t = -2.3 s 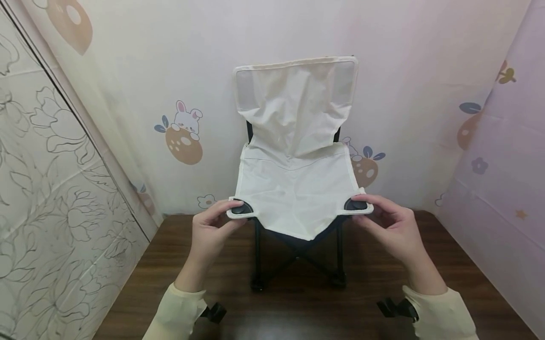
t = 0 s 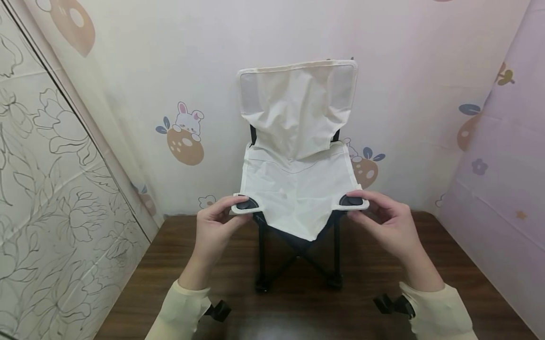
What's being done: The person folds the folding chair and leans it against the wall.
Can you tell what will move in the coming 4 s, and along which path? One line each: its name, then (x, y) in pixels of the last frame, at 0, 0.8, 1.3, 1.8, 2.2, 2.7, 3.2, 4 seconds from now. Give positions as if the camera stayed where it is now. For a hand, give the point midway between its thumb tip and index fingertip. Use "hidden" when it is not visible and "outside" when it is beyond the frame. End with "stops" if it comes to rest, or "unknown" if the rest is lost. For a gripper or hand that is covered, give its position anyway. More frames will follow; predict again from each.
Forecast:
left hand: (256, 209) (256, 208) (258, 207) (260, 205) (260, 204) (261, 203) stops
right hand: (361, 208) (358, 207) (358, 205) (357, 203) (355, 201) (353, 201) stops

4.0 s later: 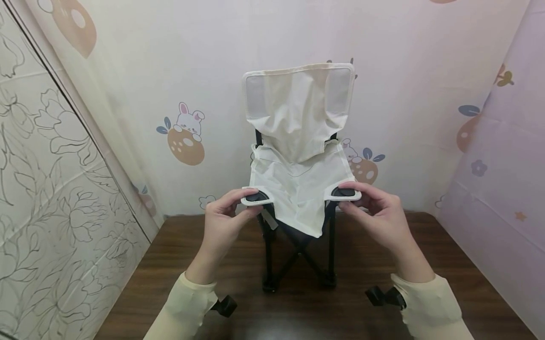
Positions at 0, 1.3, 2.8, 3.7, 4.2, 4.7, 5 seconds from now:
left hand: (266, 201) (270, 199) (274, 196) stops
right hand: (352, 199) (348, 196) (346, 194) (343, 192) (341, 192) stops

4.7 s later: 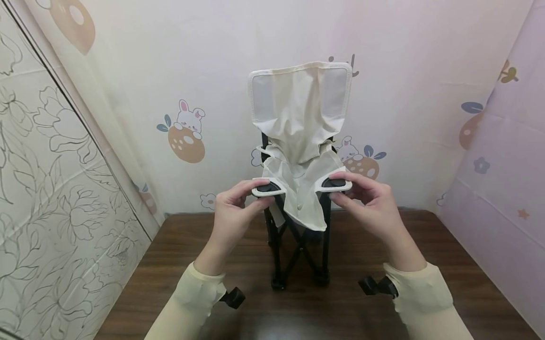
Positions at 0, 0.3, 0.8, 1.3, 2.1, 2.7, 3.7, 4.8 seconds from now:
left hand: (278, 192) (278, 191) (280, 190) (281, 189) (282, 188) (284, 187) (286, 186) (289, 185)
right hand: (341, 190) (340, 189) (339, 188) (337, 188) (333, 188) (331, 187) (329, 186) (326, 186)

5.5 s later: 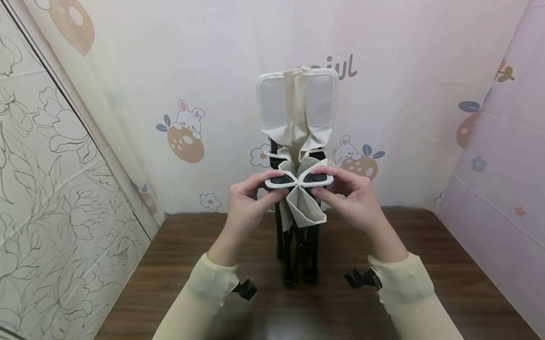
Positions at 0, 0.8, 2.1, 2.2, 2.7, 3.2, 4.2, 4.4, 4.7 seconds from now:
left hand: (292, 184) (293, 182) (294, 180) (295, 180) (291, 178) (291, 177) (268, 190) (260, 201) (260, 221)
right hand: (324, 185) (321, 184) (322, 183) (323, 183) (319, 183) (316, 181) (336, 193) (339, 211) (339, 233)

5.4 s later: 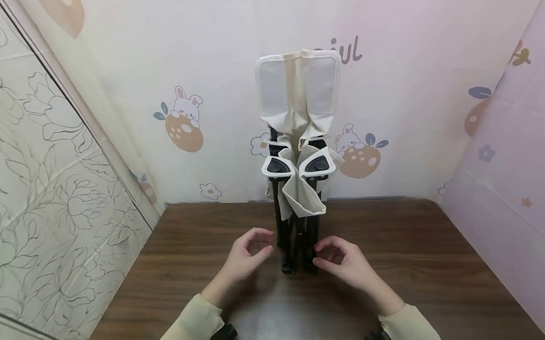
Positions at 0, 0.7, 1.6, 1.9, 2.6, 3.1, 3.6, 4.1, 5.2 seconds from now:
left hand: (280, 244) (291, 260) (294, 269) (295, 272) (295, 272) (295, 272) (294, 272) (294, 270) (295, 263)
right hand: (326, 258) (324, 262) (324, 268) (324, 269) (324, 270) (324, 270) (323, 269) (323, 269) (324, 261)

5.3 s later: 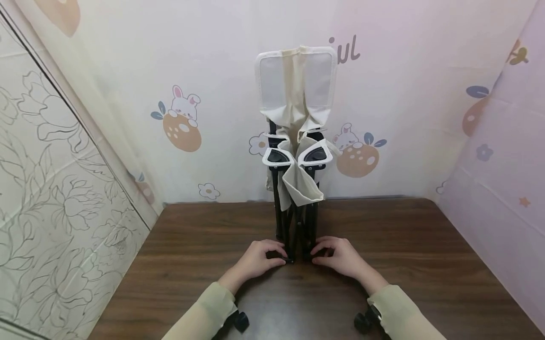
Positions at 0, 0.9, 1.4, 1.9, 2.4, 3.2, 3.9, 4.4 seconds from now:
white folding chair with black frame: (297, 154) (298, 149) (297, 147) (297, 145) (296, 145) (297, 142) stops
left hand: (294, 261) (294, 252) (294, 248) (295, 245) (295, 242) (295, 239) stops
right hand: (322, 259) (321, 251) (321, 247) (321, 243) (320, 240) (319, 237) stops

